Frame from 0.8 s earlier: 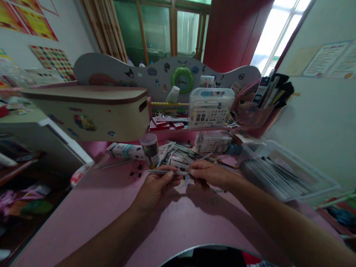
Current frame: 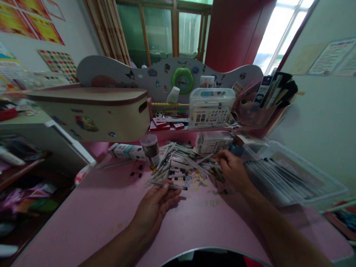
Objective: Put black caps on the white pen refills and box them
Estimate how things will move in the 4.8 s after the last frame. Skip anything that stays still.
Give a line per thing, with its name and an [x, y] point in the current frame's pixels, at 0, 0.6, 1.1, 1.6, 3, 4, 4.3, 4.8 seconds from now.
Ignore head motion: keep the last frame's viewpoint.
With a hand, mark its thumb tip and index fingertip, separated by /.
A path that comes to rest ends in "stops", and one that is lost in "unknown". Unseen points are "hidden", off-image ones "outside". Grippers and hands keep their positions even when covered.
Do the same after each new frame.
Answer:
white pen barrel: [168, 185] [168, 185] [168, 189] [167, 187] [182, 192] [185, 191] stops
left hand: [169, 185]/[170, 183] [167, 185]/[170, 183] [167, 183]/[169, 185] [169, 184]/[174, 189] [183, 196]/[184, 193] [184, 198]/[190, 195] stops
right hand: [220, 160]/[215, 160] [219, 164]/[215, 165] [219, 165]/[212, 165] [210, 167]/[207, 167] [195, 172]/[195, 174] [190, 178]/[190, 184] [190, 179]/[190, 184] [187, 181]/[189, 184]

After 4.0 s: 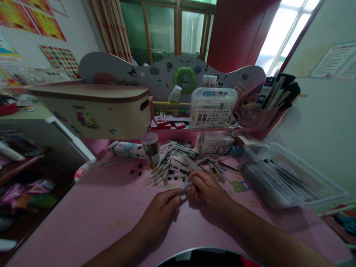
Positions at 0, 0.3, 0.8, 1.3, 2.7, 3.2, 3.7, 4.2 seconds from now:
white pen barrel: [184, 191] [184, 191] [184, 191] [221, 164] hidden hidden hidden hidden
left hand: [183, 197]/[190, 195] [184, 197]/[191, 195] [186, 196]/[191, 196] [186, 201]/[184, 194] [185, 207]/[184, 201] stops
right hand: [190, 178]/[190, 183] [189, 178]/[190, 183] [187, 180]/[188, 183] [226, 160]/[227, 159] [279, 165]/[277, 170] [224, 166]/[217, 168] [224, 166]/[215, 159] [214, 174]/[207, 173]

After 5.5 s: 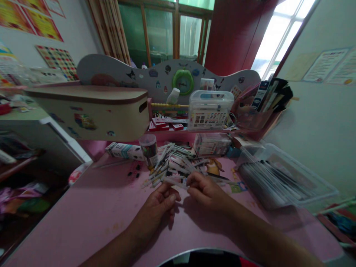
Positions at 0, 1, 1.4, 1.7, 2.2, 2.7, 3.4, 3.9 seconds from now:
white pen barrel: [178, 185] [162, 197] [166, 191] [175, 190] [176, 192] [178, 191] [163, 189] [165, 197]
thin black pen refill: [218, 177] [212, 174] [210, 173] [211, 166] [196, 175] [191, 182] hidden hidden
left hand: [178, 195]/[179, 185] [163, 181]/[167, 184] [169, 186]/[175, 189] [178, 194]/[181, 191] [180, 196]/[185, 191] [182, 196]/[189, 194] [167, 183]/[165, 175] [171, 187]/[166, 170]
right hand: [188, 192]/[187, 190] [216, 175]/[212, 175] [212, 164]/[209, 165] [214, 163]/[216, 163] [204, 171]/[202, 172] [196, 178]/[196, 179] [211, 166]/[208, 167] [222, 189]/[223, 192]

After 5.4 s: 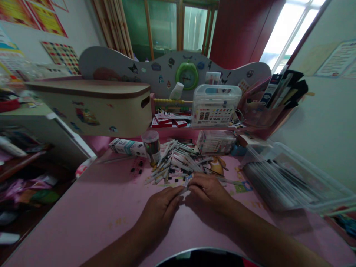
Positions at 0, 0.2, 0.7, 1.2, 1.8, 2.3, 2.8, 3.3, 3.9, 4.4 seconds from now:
white pen barrel: [184, 191] [185, 190] [184, 193] [184, 192] [183, 190] [182, 189] [158, 181] [162, 181] [154, 196] [154, 199]
left hand: [182, 197]/[191, 189] [183, 197]/[191, 189] [182, 198]/[190, 193] [182, 197]/[188, 193] [178, 194]/[182, 194] [177, 194]/[182, 193] [158, 173]/[159, 172] [163, 175]/[163, 179] [158, 172]/[164, 169] [157, 173]/[160, 176]
right hand: [189, 186]/[188, 192] [190, 190]/[188, 190] [192, 194]/[189, 193] [192, 194]/[189, 193] [192, 190]/[192, 195] [192, 190]/[192, 199] [181, 184]/[179, 186] [183, 183]/[182, 184] [194, 179]/[190, 180] [191, 187]/[187, 188]

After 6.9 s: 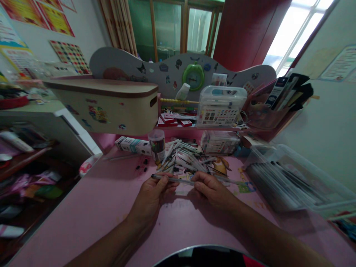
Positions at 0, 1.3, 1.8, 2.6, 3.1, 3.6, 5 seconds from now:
white pen barrel: hidden hidden hidden hidden hidden [183, 178] [170, 178]
left hand: [172, 175]/[171, 176] [184, 188]/[180, 183] [184, 190]/[182, 185] [184, 191]/[183, 187] [184, 192]/[182, 188] [182, 185]/[180, 178] [166, 176]/[168, 175]
right hand: [192, 185]/[194, 189] [290, 172]/[307, 185] unknown

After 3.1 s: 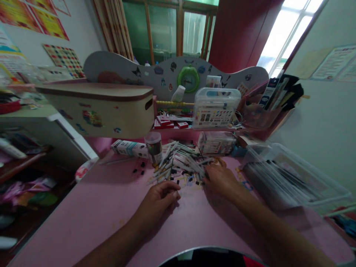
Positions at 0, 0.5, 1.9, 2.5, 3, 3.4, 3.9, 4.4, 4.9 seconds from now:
white pen barrel: hidden [180, 180] [167, 181] [165, 178] [164, 177] [167, 180] [166, 181] [167, 181] [170, 180]
thin black pen refill: hidden hidden [203, 175] [195, 181] [194, 178] [191, 181] hidden hidden hidden
left hand: [181, 194]/[179, 190] [179, 187]/[177, 180] [163, 179]/[165, 177] [161, 178]/[163, 176] [160, 177]/[162, 175] [163, 179]/[165, 177] [163, 180]/[166, 178] [165, 180]/[166, 177] [167, 180]/[169, 177]
right hand: [206, 178]/[206, 177] [196, 193]/[197, 194] [224, 174]/[223, 175] [216, 180]/[215, 180] [216, 178]/[216, 179] [206, 183]/[206, 180] [197, 180]/[197, 183] [197, 184]/[196, 187] [191, 188]/[190, 185]

